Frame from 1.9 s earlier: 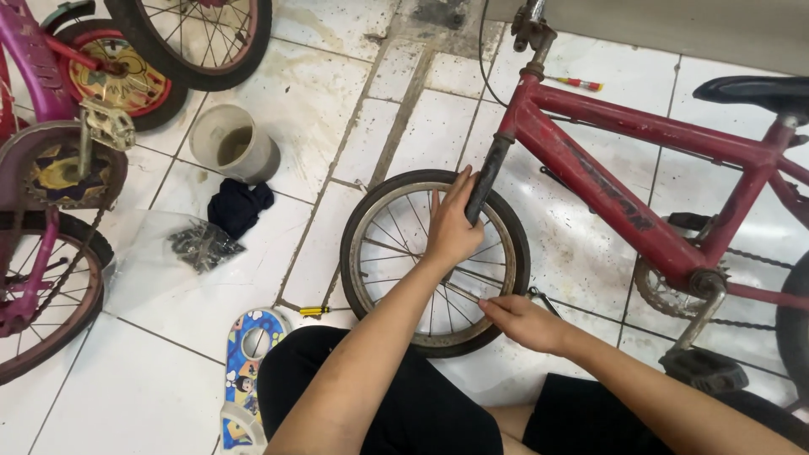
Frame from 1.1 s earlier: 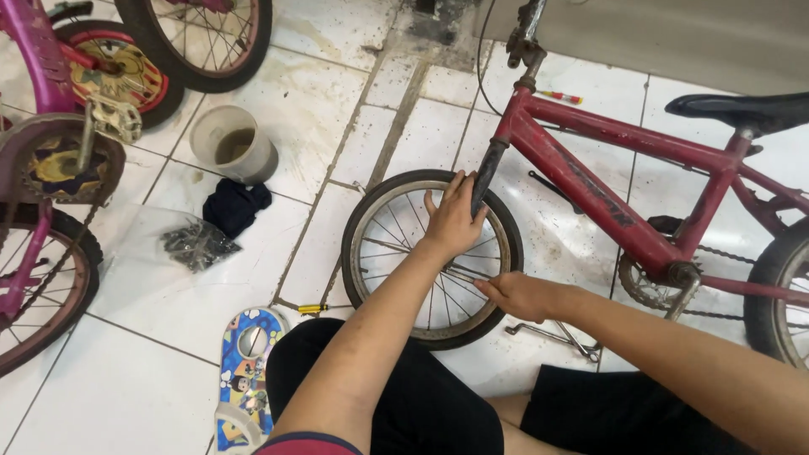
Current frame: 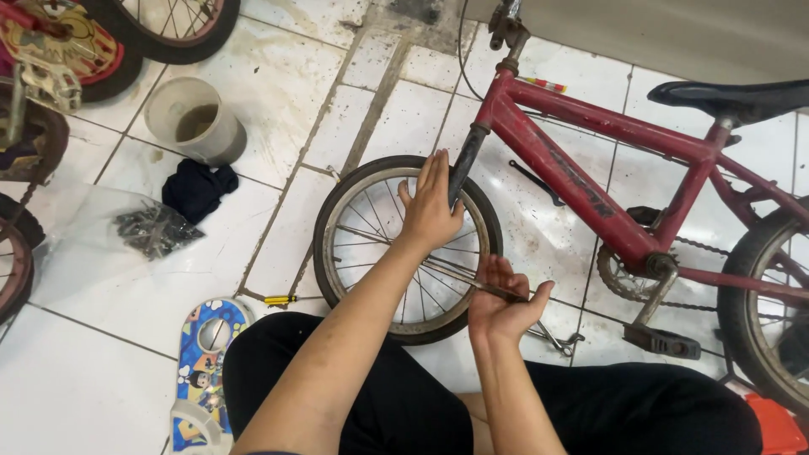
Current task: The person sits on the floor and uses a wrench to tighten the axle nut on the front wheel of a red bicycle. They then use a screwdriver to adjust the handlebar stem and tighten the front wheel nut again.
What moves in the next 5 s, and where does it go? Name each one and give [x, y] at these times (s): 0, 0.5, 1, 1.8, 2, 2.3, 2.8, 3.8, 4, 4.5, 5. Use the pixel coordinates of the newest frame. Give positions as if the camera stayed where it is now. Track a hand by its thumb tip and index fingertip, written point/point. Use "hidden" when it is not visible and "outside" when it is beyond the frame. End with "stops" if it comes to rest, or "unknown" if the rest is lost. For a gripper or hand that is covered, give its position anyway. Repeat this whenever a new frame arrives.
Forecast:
long metal ring wrench: [478, 283] [472, 277] [481, 270] [487, 243] [485, 241] [487, 237] [509, 240] [503, 235] [489, 224] [476, 220] [477, 223]
red bicycle: [576, 185] [576, 185] [576, 185] [576, 185] [576, 185] [584, 176] [581, 154] [578, 152] [576, 153] [578, 147] [579, 155]
left hand: [461, 203]/[446, 153] [448, 215]/[450, 160] [453, 218]/[449, 162] [404, 204]/[375, 157] [342, 176]/[311, 164] [356, 178]/[358, 211] [403, 178]/[397, 206] [494, 167]/[467, 145] [493, 164]/[466, 144] [495, 159]/[465, 140] [490, 143]/[465, 93]
right hand: [554, 282]/[508, 293] [534, 264]/[515, 295] [535, 244]/[526, 276] [560, 214]/[534, 234] [556, 214]/[528, 225] [544, 204]/[533, 225] [557, 193]/[554, 216] [546, 179]/[546, 206] [516, 158]/[524, 184] [499, 143]/[502, 172] [517, 149]/[496, 178]

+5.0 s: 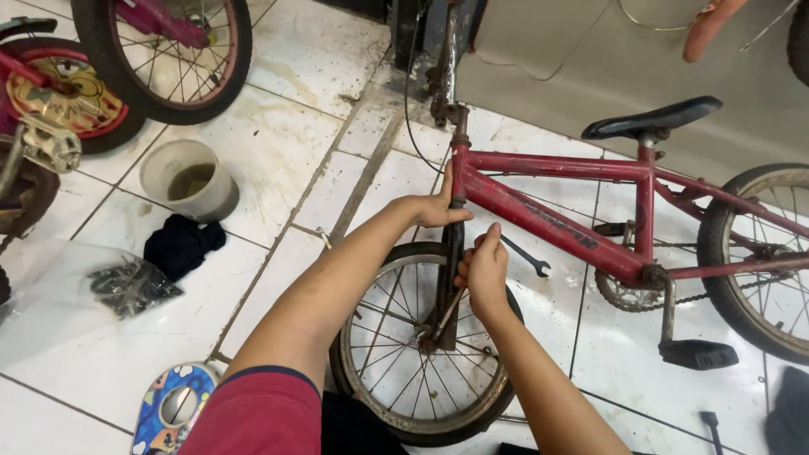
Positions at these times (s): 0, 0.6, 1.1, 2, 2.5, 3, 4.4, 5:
long metal ring wrench: [460, 293] [438, 288] [363, 346] [390, 374] [426, 408] [452, 414] [471, 288] [388, 307]
left hand: [473, 213]/[449, 166] [471, 213]/[448, 174] [466, 223]/[444, 165] [474, 271]/[487, 222] [472, 269]/[490, 235] [471, 268]/[486, 236] [412, 250]/[400, 243] [368, 252]/[374, 259]
right hand: [498, 223]/[478, 250] [448, 209]/[432, 237] [282, 335]/[305, 348] [320, 415]/[323, 392] outside outside/[462, 419] [485, 215]/[492, 236] [325, 278]/[344, 273]

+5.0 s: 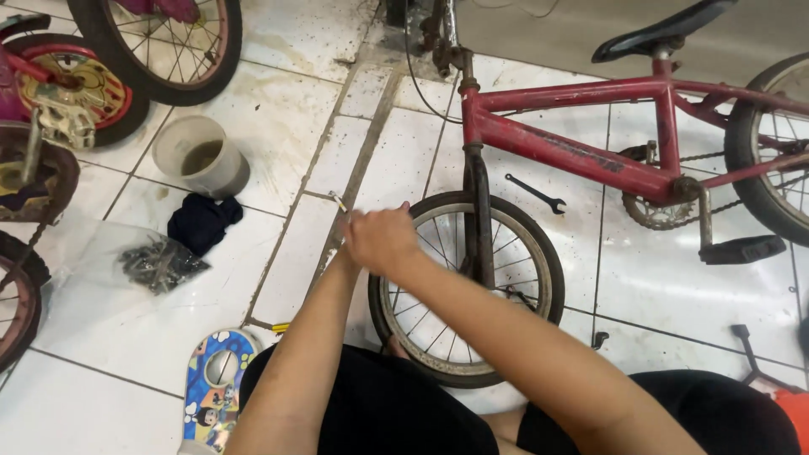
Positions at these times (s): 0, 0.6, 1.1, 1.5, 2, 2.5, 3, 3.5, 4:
long metal ring wrench: [411, 255] [401, 277] [396, 280] [400, 316] [489, 363] [543, 319] [530, 240] [397, 271] [486, 349]
left hand: [387, 199]/[393, 211] [389, 228]/[386, 238] [374, 265]/[375, 268] [375, 254]/[374, 261] [373, 255]/[381, 264] [375, 250]/[368, 234] [387, 229]/[389, 232] [380, 240]/[375, 257] [386, 229]/[390, 236]
right hand: [347, 229]/[365, 227] [337, 275]/[345, 267] [338, 252]/[341, 275] [327, 321]/[343, 315] [500, 431]/[487, 415] [575, 320]/[565, 323] [554, 185]/[562, 195] [353, 274]/[358, 276] [481, 420]/[503, 427]

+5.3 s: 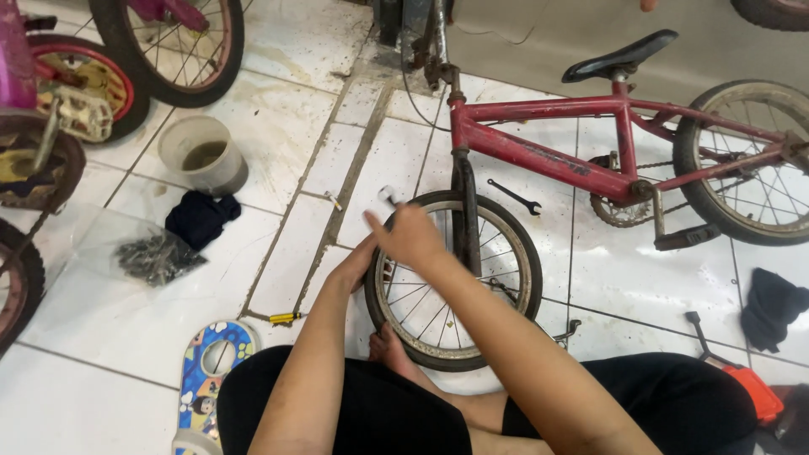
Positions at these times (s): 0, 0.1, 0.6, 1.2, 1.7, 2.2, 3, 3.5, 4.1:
long metal ring wrench: [418, 233] [400, 254] [510, 325] [508, 241] [436, 218] [441, 329] [523, 309] [494, 228] [411, 317]
left hand: [389, 222]/[387, 225] [383, 228]/[385, 235] [377, 224]/[388, 235] [368, 227]/[374, 239] [387, 220]/[384, 230] [381, 222]/[384, 233] [380, 226]/[383, 241] [383, 224]/[386, 238] [383, 228]/[403, 254]
right hand: [358, 222]/[393, 226] [349, 260]/[374, 254] [539, 358]/[518, 342] [500, 247]/[518, 261] [396, 208]/[426, 212] [392, 378]/[427, 377] [596, 314]/[570, 319] [527, 151]/[528, 162] [326, 351]/[316, 307]

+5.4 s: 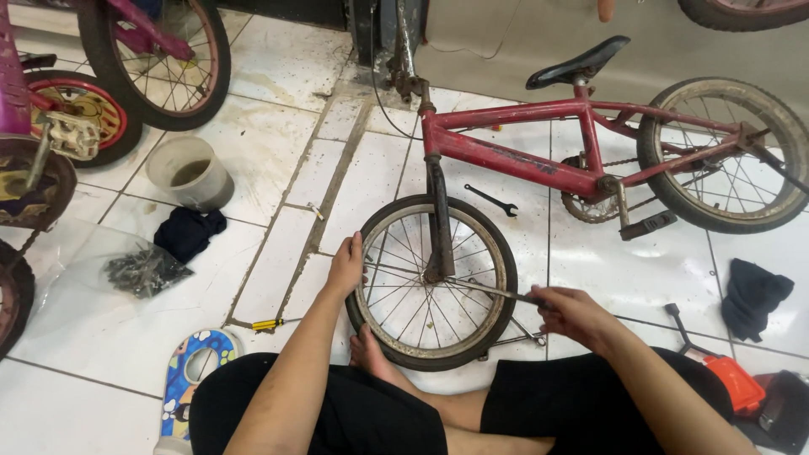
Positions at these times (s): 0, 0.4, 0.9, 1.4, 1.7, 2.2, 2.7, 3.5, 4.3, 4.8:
long metal ring wrench: [502, 293] [477, 228] [356, 246] [431, 328] [496, 311] [496, 314] [448, 227] [426, 320] [500, 266] [412, 233]
left hand: [357, 232]/[363, 248] [364, 231]/[367, 243] [361, 220]/[370, 237] [356, 228]/[376, 252] [356, 226]/[363, 241] [355, 235]/[365, 253] [362, 227]/[358, 248] [355, 235]/[354, 248] [380, 283]/[356, 267] [317, 249]/[320, 252]
right hand: [532, 288]/[530, 299] [490, 163]/[494, 176] [294, 223]/[307, 231] [396, 416]/[404, 403] [527, 373]/[512, 348] [573, 326]/[553, 320] [442, 148]/[445, 153] [387, 397]/[374, 375] [512, 262]/[514, 267] [398, 223]/[401, 217]

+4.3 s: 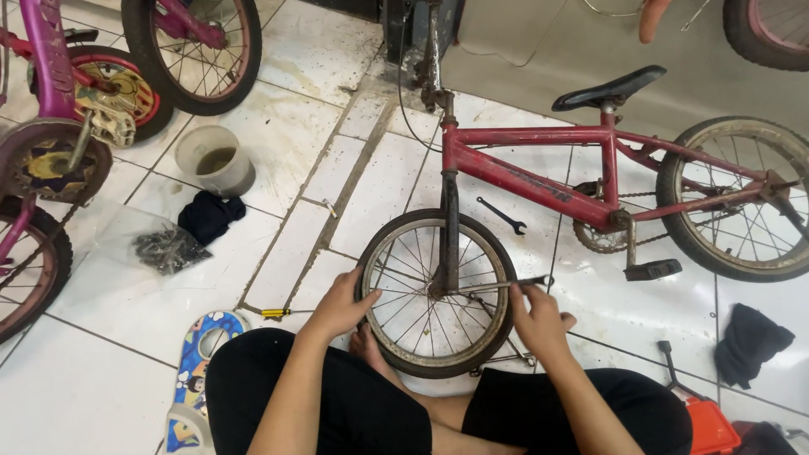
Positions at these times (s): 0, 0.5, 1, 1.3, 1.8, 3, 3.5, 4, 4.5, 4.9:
long metal ring wrench: [499, 286] [419, 243] [423, 336] [461, 334] [484, 258] [474, 320] [470, 239] [371, 283] [296, 298] [317, 259]
left hand: [382, 291]/[362, 270] [327, 251]/[330, 252] [364, 275]/[363, 270] [383, 288]/[381, 280] [385, 288]/[381, 282] [298, 264]/[299, 261] [343, 259]/[340, 256] [359, 273]/[346, 264] [314, 313]/[298, 308] [316, 266]/[319, 265]
right hand: [510, 285]/[513, 288] [407, 232]/[411, 225] [401, 373]/[407, 368] [450, 377]/[459, 365] [478, 262]/[495, 257] [460, 342]/[470, 331] [449, 240]/[464, 237] [357, 282]/[380, 265] [435, 349]/[432, 339] [440, 347]/[431, 344]

